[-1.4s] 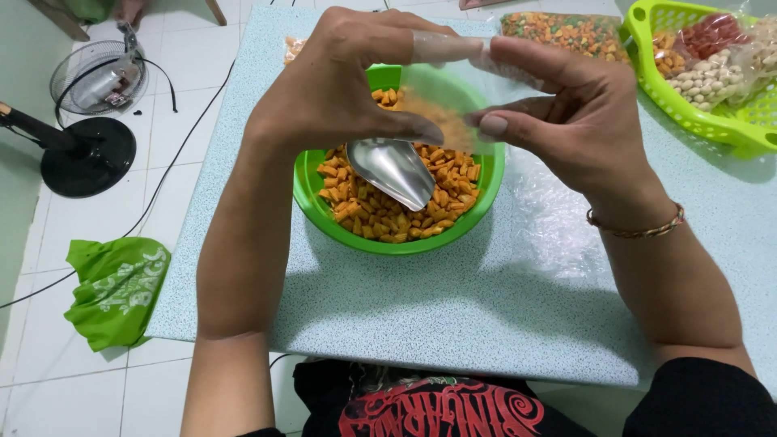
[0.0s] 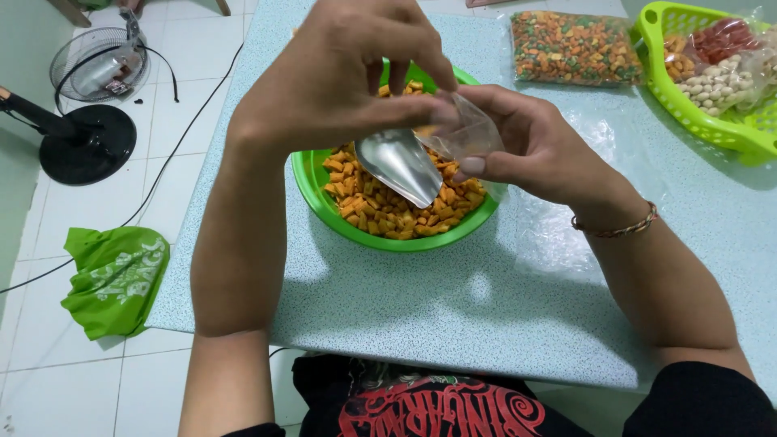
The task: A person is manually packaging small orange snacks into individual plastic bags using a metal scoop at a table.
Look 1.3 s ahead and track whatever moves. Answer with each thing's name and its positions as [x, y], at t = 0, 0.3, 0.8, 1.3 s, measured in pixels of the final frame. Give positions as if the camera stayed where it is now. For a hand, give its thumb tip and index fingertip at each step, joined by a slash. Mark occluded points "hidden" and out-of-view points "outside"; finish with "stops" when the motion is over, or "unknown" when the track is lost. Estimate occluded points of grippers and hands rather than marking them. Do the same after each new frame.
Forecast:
small clear plastic bag: [467, 137] [453, 163] [462, 170] [469, 173]
left hand: [461, 119]/[450, 91] [438, 146]/[470, 166] [440, 152]/[472, 157] [446, 161]/[429, 173]
right hand: [463, 169]/[439, 97] [450, 199]/[416, 147] [451, 224]/[416, 148] [442, 222]/[420, 152]

